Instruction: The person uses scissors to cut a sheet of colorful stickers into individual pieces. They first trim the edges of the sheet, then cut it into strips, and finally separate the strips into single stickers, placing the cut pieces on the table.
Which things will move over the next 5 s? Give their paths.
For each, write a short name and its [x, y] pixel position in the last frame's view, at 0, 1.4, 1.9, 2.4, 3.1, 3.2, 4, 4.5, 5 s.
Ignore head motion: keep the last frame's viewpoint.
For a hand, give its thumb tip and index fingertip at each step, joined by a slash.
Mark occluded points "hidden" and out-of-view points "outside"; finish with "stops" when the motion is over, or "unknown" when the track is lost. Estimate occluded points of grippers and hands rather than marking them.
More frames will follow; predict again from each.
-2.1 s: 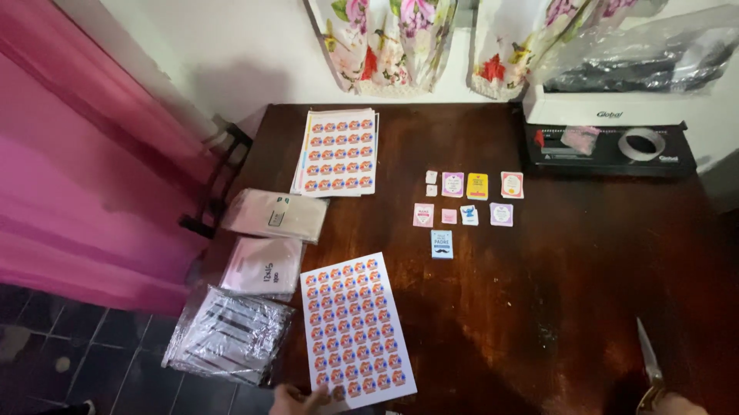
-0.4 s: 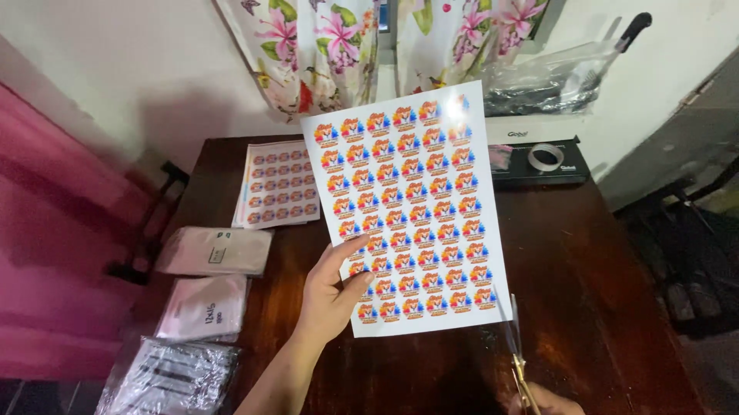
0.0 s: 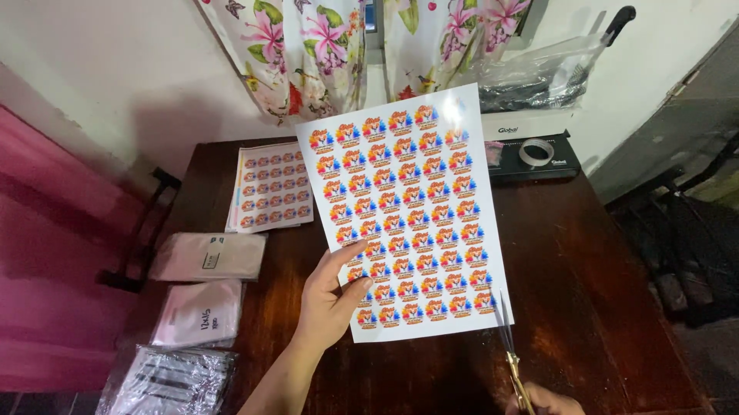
colorful sticker sheet: [406, 219] [419, 221] [417, 219] [421, 226] [450, 260] [449, 257] [468, 286] [473, 284] [499, 308]
gold-handled scissors: hidden hidden hidden hidden [532, 373] [530, 370] [541, 354] [542, 354] [573, 344]
left hand: [368, 281]/[365, 245] [378, 283]/[376, 248] [380, 283]/[377, 247] [382, 287]/[381, 252] [401, 311]/[404, 275] [401, 310]/[402, 274] [416, 331]/[420, 297] [419, 326]/[425, 293] [437, 338]/[448, 308]

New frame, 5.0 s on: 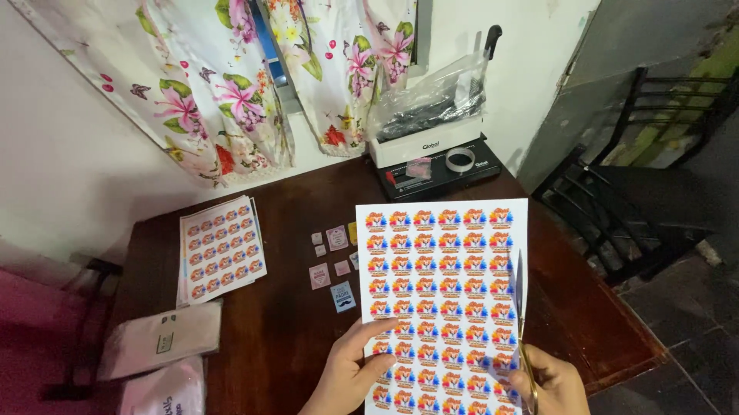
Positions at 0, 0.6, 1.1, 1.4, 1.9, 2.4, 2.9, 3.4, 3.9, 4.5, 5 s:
colorful sticker sheet: [441, 314] [444, 313] [454, 318] [452, 318] [422, 306] [294, 281] [291, 288] [293, 285] [291, 282] [291, 268] [287, 261]
gold-handled scissors: [521, 329] [523, 325] [532, 300] [525, 296] [510, 284] [438, 377] [415, 372] [410, 369] [413, 362] [400, 334] [395, 334]
left hand: [392, 359]/[397, 327] [398, 353]/[403, 319] [405, 356]/[412, 322] [407, 353]/[412, 320] [383, 348]/[387, 314] [281, 343]/[268, 311] [278, 351]/[266, 319] [279, 348]/[266, 314] [278, 346]/[264, 312] [277, 331]/[264, 297] [267, 328]/[255, 291]
right hand: [510, 368]/[502, 353] [509, 360]/[506, 354] [517, 334]/[511, 332] [512, 326]/[510, 332] [498, 316]/[501, 328] outside/[449, 414] outside outside outside [411, 381]/[417, 388] [426, 368]/[422, 388]

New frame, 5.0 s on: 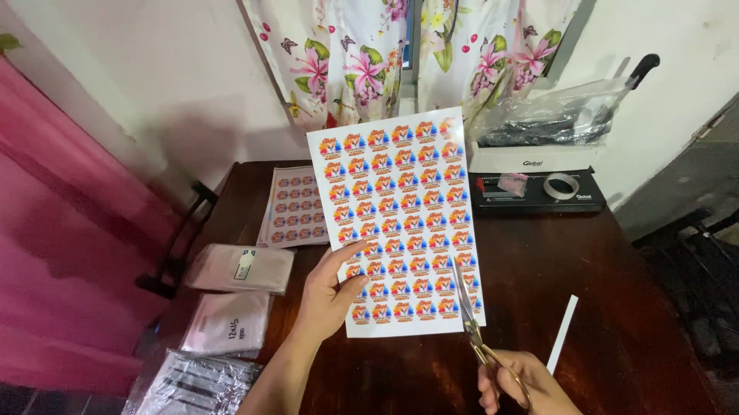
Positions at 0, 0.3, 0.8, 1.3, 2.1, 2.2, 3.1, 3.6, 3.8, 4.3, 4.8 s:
colorful sticker sheet: [398, 226] [405, 234] [409, 234] [408, 234] [424, 266] [423, 266] [439, 286] [441, 286] [452, 298] [452, 300] [464, 308]
gold-handled scissors: [472, 327] [469, 321] [478, 331] [478, 336] [485, 336] [484, 334] [497, 324] [500, 325] [513, 322] [515, 323] [531, 320]
left hand: [365, 280]/[364, 244] [370, 285]/[369, 248] [374, 289]/[373, 254] [375, 291]/[373, 256] [385, 316]/[386, 283] [384, 316]/[386, 282] [394, 332]/[399, 298] [398, 332]/[402, 299] [403, 344]/[410, 309] [405, 347]/[413, 313] [411, 355]/[419, 322]
right hand: [499, 369]/[486, 387] [477, 371]/[475, 378] [476, 366]/[476, 372] [468, 372]/[478, 382] [480, 372]/[474, 349] [478, 373]/[477, 363] [481, 366]/[477, 355] [481, 367]/[486, 366] [490, 363]/[489, 356] [493, 364]/[495, 359] [507, 360]/[504, 338]

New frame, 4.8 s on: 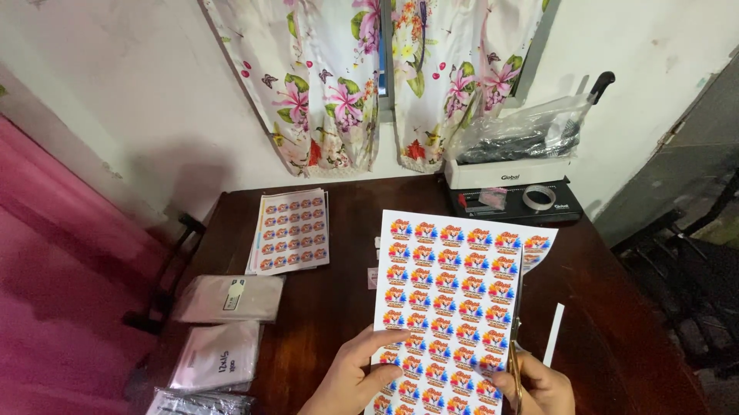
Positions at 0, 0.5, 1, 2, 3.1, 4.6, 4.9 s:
colorful sticker sheet: [448, 320] [449, 323] [351, 221] [366, 230] [395, 257] [416, 283] [430, 296]
gold-handled scissors: [515, 327] [525, 320] [458, 370] [457, 346] [462, 350] [468, 331] [478, 317]
left hand: [400, 372]/[406, 338] [401, 374]/[409, 338] [342, 282]/[332, 248] [356, 292]/[347, 256] [372, 315]/[369, 279] [387, 334]/[386, 298] [395, 350]/[398, 313]
right hand: [494, 370]/[491, 348] [506, 363]/[502, 352] [473, 394]/[474, 388] [464, 398]/[474, 400] [455, 393]/[465, 393] [452, 373]/[457, 363] [468, 362]/[455, 333]

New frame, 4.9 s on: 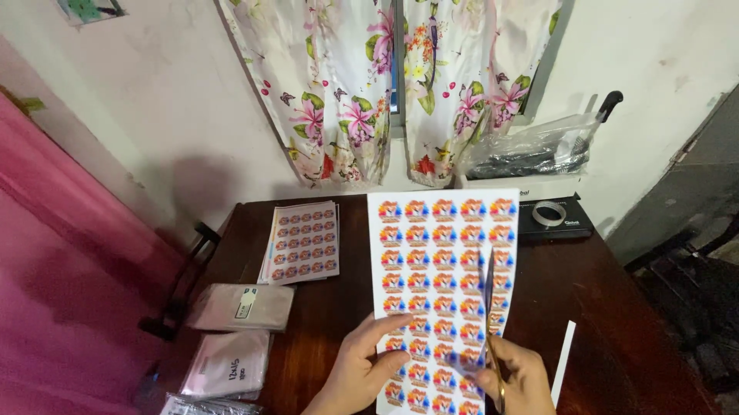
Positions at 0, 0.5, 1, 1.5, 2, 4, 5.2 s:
colorful sticker sheet: [441, 303] [444, 308] [449, 313] [467, 323] [363, 227] [395, 246] [420, 283]
gold-handled scissors: [488, 326] [493, 323] [500, 317] [524, 320] [460, 382] [459, 356] [470, 353]
left hand: [406, 356]/[409, 319] [411, 360]/[415, 325] [414, 365]/[419, 329] [428, 378]/[437, 345] [363, 284]/[355, 247] [389, 306]/[383, 267] [408, 336]/[404, 298]
right hand: [478, 370]/[465, 342] [471, 364]/[473, 351] [478, 360]/[478, 342] [497, 347]/[499, 346] [475, 379]/[479, 379] [460, 409]/[466, 401] [466, 394]/[455, 364]

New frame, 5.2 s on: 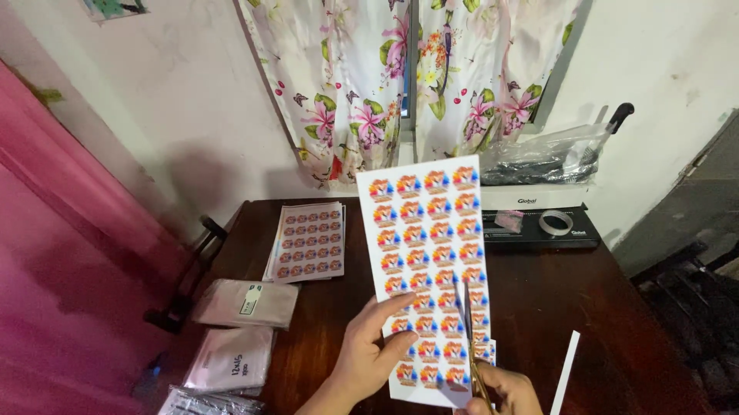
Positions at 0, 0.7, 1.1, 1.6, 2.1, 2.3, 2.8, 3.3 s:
colorful sticker sheet: [427, 284] [437, 294] [445, 305] [456, 315] [458, 317] [474, 330] [482, 332] [497, 331]
gold-handled scissors: [473, 357] [478, 356] [481, 349] [489, 341] [492, 342] [511, 334] [518, 336] [535, 330]
left hand: [413, 336]/[410, 298] [422, 349]/[421, 312] [425, 362]/[426, 322] [432, 376]/[437, 335] [433, 375]/[438, 336] [445, 392]/[454, 354] [456, 393]/[464, 355] [448, 394]/[461, 368]
right hand: [469, 397]/[458, 368] [463, 400]/[465, 383] [463, 391]/[463, 376] [468, 384]/[471, 368] [471, 384]/[471, 363] [491, 376]/[484, 350] [491, 368]/[494, 360] [508, 360]/[509, 353]

